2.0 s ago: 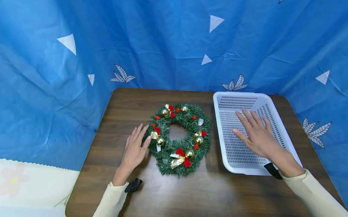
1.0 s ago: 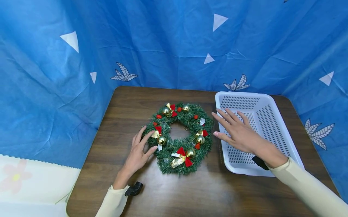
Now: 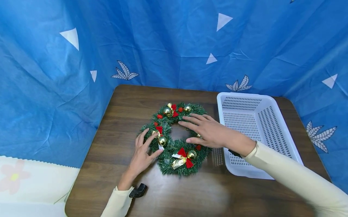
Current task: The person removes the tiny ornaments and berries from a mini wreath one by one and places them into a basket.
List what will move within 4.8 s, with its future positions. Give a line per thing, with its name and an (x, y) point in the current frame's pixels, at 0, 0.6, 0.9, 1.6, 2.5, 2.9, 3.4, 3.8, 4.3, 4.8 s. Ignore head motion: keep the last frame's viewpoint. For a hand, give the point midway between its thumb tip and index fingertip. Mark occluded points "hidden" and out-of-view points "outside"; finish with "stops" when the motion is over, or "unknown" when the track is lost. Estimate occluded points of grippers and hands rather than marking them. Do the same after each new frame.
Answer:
small gold ball ornament: (163, 141) (163, 141) (163, 141) (162, 142) (171, 133) (194, 122) (221, 112) (230, 111) (235, 115) (234, 117)
right hand: (183, 132) (169, 141) (164, 141) (160, 145) (170, 135) (194, 122) (223, 112) (232, 110) (236, 115) (234, 118)

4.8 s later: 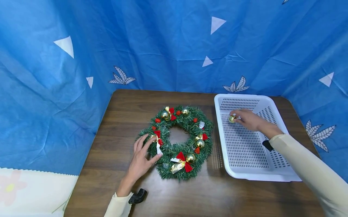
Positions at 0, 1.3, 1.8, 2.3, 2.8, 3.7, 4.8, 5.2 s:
small gold ball ornament: (185, 112) (185, 112) (185, 112) (185, 112) (185, 112) (185, 111) (186, 108) (190, 105)
right hand: (233, 119) (234, 113) (229, 108) (219, 105) (202, 108) (184, 113) (185, 109) (189, 106)

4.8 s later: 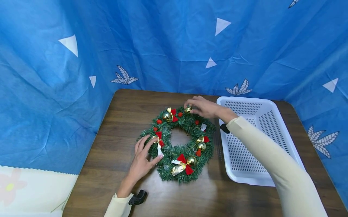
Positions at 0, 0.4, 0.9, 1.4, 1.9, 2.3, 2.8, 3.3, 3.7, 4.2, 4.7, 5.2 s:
small gold ball ornament: (188, 109) (192, 107) (200, 106) (209, 105) (225, 106) (235, 109) (240, 116) (245, 120) (247, 121) (244, 123) stops
right hand: (187, 111) (191, 107) (200, 106) (210, 104) (227, 105) (237, 110) (241, 117) (246, 120) (249, 120) (247, 115) (238, 111) (224, 111)

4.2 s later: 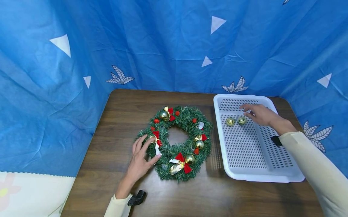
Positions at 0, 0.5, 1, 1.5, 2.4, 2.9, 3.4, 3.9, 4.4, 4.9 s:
small gold ball ornament: (164, 116) (164, 116) (164, 116) (164, 116) (164, 116) (164, 116) (164, 115) (163, 115) (165, 111) (175, 108)
right hand: (243, 112) (235, 108) (221, 109) (202, 110) (177, 113) (167, 112) (161, 117) (161, 119) (162, 113) (174, 108)

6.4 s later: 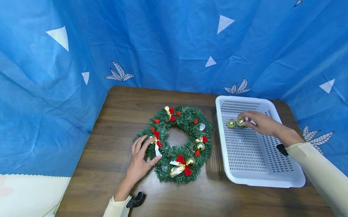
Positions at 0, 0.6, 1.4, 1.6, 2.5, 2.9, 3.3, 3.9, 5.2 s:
small gold ball ornament: (241, 122) (250, 136) stops
small gold ball ornament: (201, 146) (201, 146) (201, 146) (201, 146) (200, 146) (200, 146) (200, 145) (200, 142) (229, 125)
right hand: (241, 123) (248, 124) (227, 123) (219, 130) (199, 148) (198, 149) (198, 148) (199, 144) (232, 125)

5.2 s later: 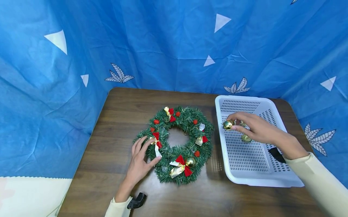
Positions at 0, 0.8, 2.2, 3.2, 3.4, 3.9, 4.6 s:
small gold ball ornament: (228, 125) (237, 131) hidden (232, 134) stops
right hand: (231, 125) (237, 134) (224, 132) (199, 155) (195, 160) (190, 166) (191, 162)

